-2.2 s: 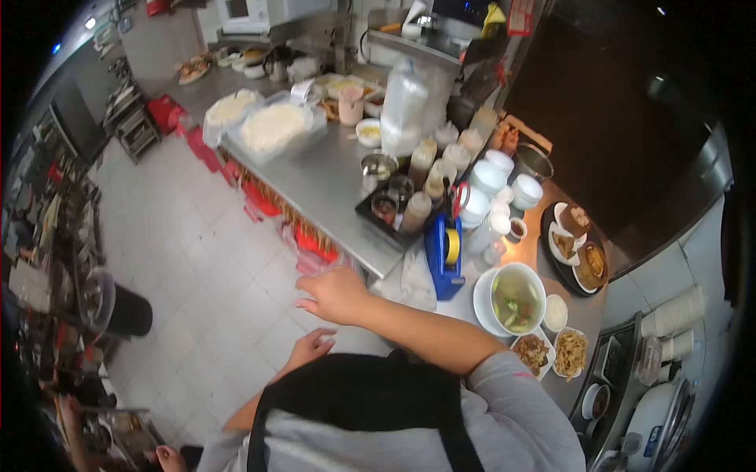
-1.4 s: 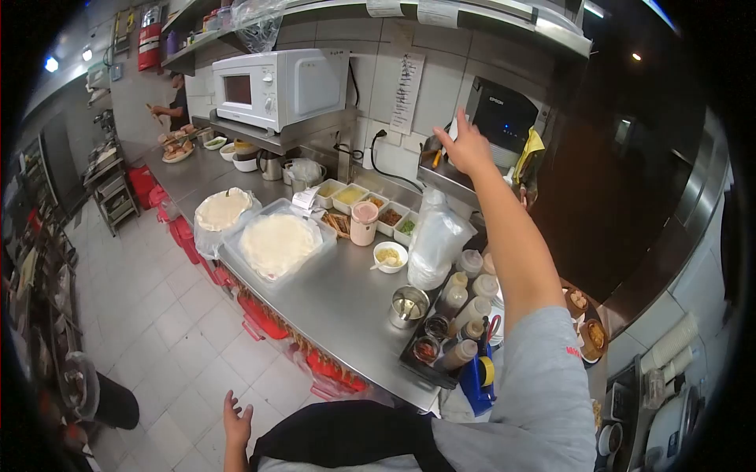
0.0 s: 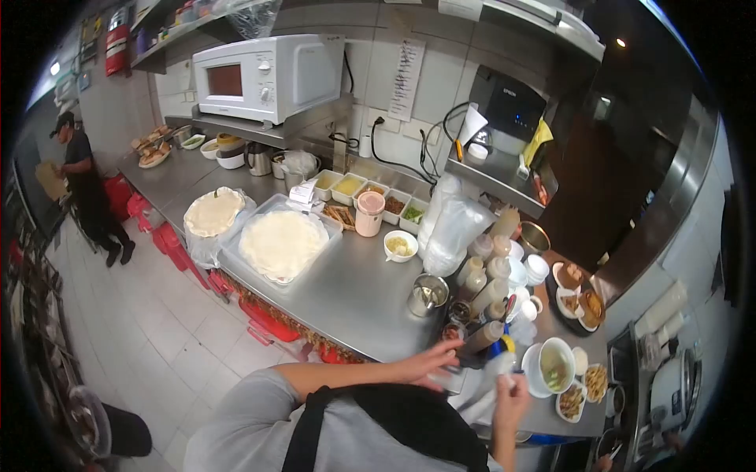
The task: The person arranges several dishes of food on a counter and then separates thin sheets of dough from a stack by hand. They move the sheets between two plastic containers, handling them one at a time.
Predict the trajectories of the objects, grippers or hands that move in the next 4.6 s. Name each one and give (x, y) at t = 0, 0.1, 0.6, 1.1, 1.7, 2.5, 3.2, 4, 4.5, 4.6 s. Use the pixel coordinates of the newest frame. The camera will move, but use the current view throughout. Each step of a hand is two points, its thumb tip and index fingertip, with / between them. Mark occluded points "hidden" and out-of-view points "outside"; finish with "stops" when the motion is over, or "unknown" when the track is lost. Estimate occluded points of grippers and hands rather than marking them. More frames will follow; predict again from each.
grey cleaning cloth: (487, 383) (468, 368) (483, 383) (504, 413) (478, 392) (498, 387) (498, 387) (492, 394) (481, 387) (481, 387)
white paper order slip: hidden hidden hidden hidden hidden hidden (376, 323) (388, 353) (331, 338) (329, 331)
left hand: (451, 356)/(461, 348) (468, 358)/(487, 361) (485, 378)/(486, 373) (497, 419)/(511, 407) (457, 45)/(452, 39) (382, 101)/(386, 80) (371, 341)/(379, 334) (381, 368)/(392, 362) (330, 358)/(330, 337) (336, 356)/(324, 328)
right hand: (498, 380)/(504, 380) (472, 378)/(481, 365) (475, 402)/(481, 396) (505, 410)/(506, 404) (480, 404)/(497, 388) (620, 302)/(618, 303) (585, 305)/(593, 300) (470, 388)/(469, 387) (582, 291)/(574, 289) (593, 282)/(586, 285)

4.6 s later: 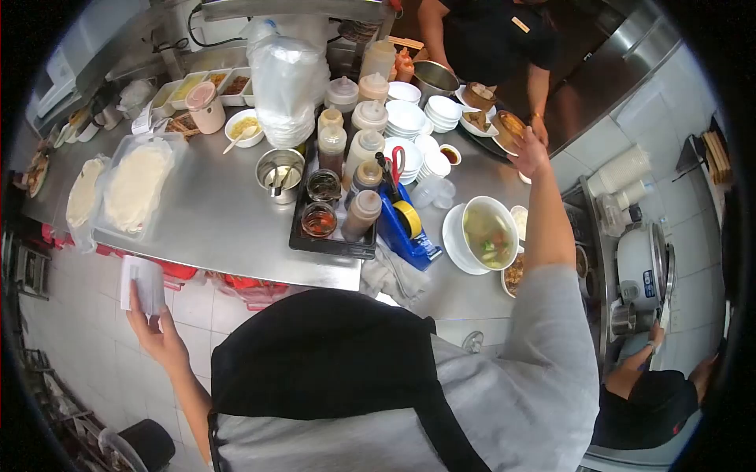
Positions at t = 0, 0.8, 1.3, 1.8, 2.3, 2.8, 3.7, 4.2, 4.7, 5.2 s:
white paper order slip: (142, 284) (236, 253) (197, 274) (151, 259) (86, 142) (157, 121) hidden hidden hidden hidden
left hand: (162, 309)/(134, 285) (233, 286)/(214, 235) (204, 307)/(179, 258) (158, 279)/(162, 245) (86, 145)/(84, 138) (153, 127)/(149, 119) (190, 245)/(189, 219) (299, 331)/(304, 288) (306, 330)/(308, 329) (362, 359)/(358, 360)
right hand: (524, 124)/(515, 128) (573, 225)/(564, 221) (571, 216)/(553, 219) (160, 274)/(148, 251) (188, 243)/(186, 226) (205, 242)/(215, 228) (380, 277)/(396, 273) (422, 359)/(426, 332) (544, 200)/(541, 193) (551, 168)/(547, 173)

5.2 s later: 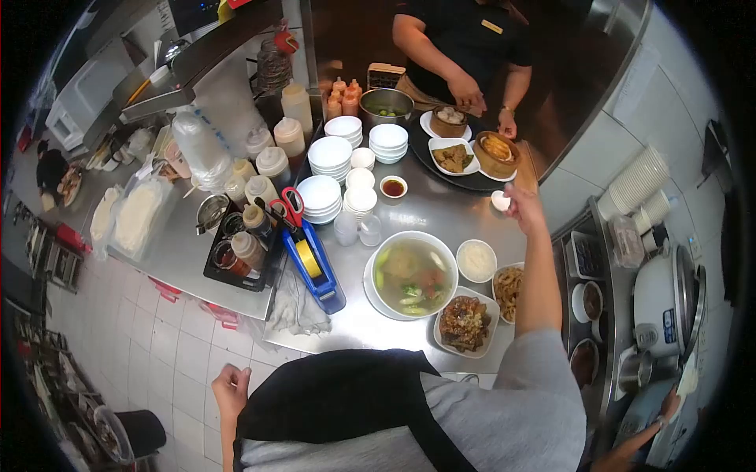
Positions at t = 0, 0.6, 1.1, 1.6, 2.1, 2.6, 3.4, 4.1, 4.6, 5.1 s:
white dish of golden fried strips: (508, 293) (508, 293) (508, 293) (508, 293) (508, 293) (508, 293) (508, 293) (508, 293) (517, 289) (504, 206)
left hand: (244, 376)/(239, 376) (279, 383)/(272, 359) (281, 377)/(278, 354) (288, 381)/(285, 361) (297, 381)/(292, 358) (300, 381)/(299, 360) (302, 384)/(299, 362) (352, 343)/(354, 324) (381, 313)/(368, 294) (384, 311)/(371, 294)
right hand: (507, 188)/(504, 195) (460, 275)/(451, 257) (444, 349)/(424, 320) (455, 355)/(434, 326) (472, 367)/(455, 337) (479, 374)/(463, 345) (520, 262)/(511, 258) (487, 324)/(492, 277) (538, 306)/(533, 301) (519, 224)/(516, 220)

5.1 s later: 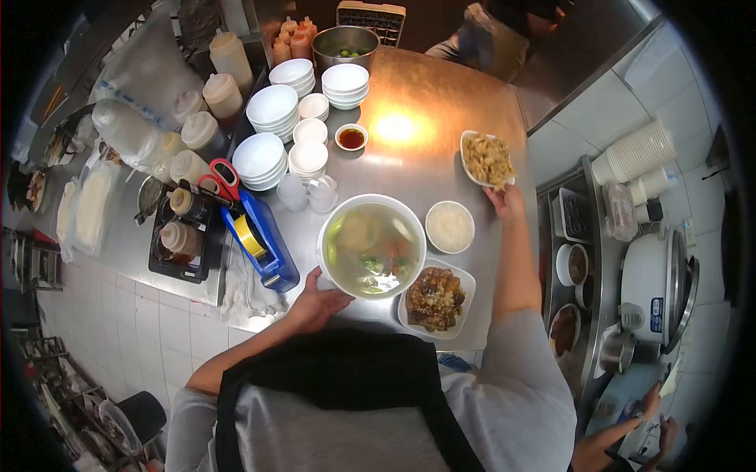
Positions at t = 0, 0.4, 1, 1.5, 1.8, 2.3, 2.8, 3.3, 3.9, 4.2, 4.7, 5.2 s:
large white soup bowl on a plate: (371, 247) (373, 245) (396, 209) (427, 153) (431, 132) (435, 104) (433, 95) stops
white dish of golden fried strips: (487, 159) (487, 103) stops
small bowl of white rice: (449, 227) (448, 225) (474, 195) (486, 162) (488, 148) (490, 137) stops
square white dish of brown stir-fry: (436, 299) (436, 299) (436, 299) (436, 299) (436, 299) (436, 299) (436, 299) (434, 297) (448, 175) (454, 155) stops
left hand: (340, 292)/(327, 268) (339, 292)/(329, 266) (368, 257)/(351, 233) (403, 201)/(382, 181) (409, 176)/(388, 158) (416, 144)/(402, 128) (405, 125)/(388, 110) (403, 106)/(386, 99) (300, 117)/(300, 92) (198, 207)/(201, 168) (248, 285)/(259, 241) (180, 330)/(192, 284)
right hand: (504, 181)/(500, 176) (456, 237)/(470, 185) (466, 218)/(494, 169) (476, 180)/(514, 150) (478, 164)/(512, 137) (491, 158)/(513, 137) (491, 299)/(483, 305) (456, 334)/(452, 327) (452, 206)/(454, 201) (457, 179)/(455, 176) (376, 270)/(379, 269) (330, 328)/(333, 316)

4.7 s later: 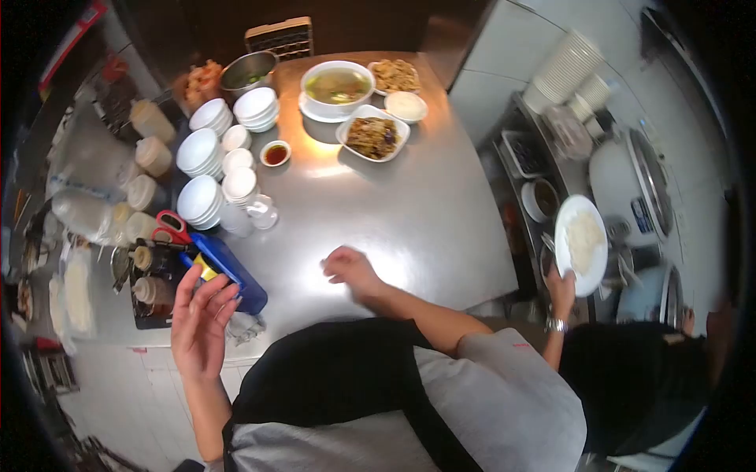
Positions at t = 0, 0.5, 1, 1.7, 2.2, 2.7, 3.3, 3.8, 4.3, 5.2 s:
small white saucer: hidden hidden hidden hidden (233, 187) (233, 187) (240, 182) (327, 210) hidden hidden
left hand: (192, 300)/(198, 264) (159, 357)/(161, 317) (122, 381)/(122, 349) (122, 394)/(120, 357) (222, 388)/(232, 355) (257, 380)/(254, 370) (269, 404)/(262, 401) (269, 396)/(261, 389) (266, 399)/(260, 393) (235, 427)/(229, 419)
right hand: (323, 263)/(328, 262) (298, 329)/(299, 317) (275, 336)/(270, 350) (272, 319)/(268, 329) (261, 328)/(260, 328) (263, 332)/(262, 331) (245, 182)/(255, 175) (337, 206)/(344, 202) (152, 257)/(146, 250) (97, 273)/(96, 273)

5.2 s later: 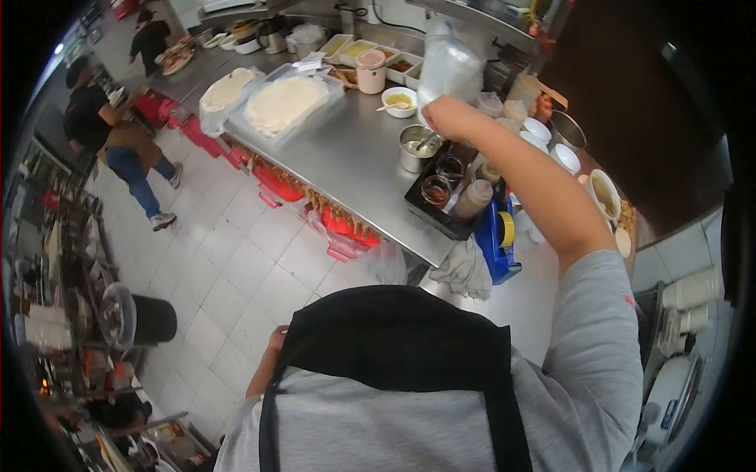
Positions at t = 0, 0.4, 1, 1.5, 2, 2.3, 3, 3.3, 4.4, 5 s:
metal tongs: (425, 139) (516, 106) (650, 283) (639, 218) (642, 246) (596, 279) hidden hidden (597, 283) (653, 213)
left hand: (297, 340)/(299, 330) (313, 315)/(311, 304) (401, 350)/(393, 335) (389, 387)/(381, 375) (410, 382)/(400, 369) (408, 380)/(400, 368) (403, 386)/(394, 373) (408, 382)/(397, 371) (415, 386)/(403, 376) (402, 385)/(395, 371)
right hand: (440, 127)/(439, 126) (535, 121)/(541, 119) (656, 283)/(649, 279) (641, 226)/(643, 225) (645, 256)/(646, 249) (602, 288)/(602, 277) (637, 207)/(639, 204) (628, 209)/(632, 208) (609, 292)/(607, 285) (656, 221)/(659, 214)

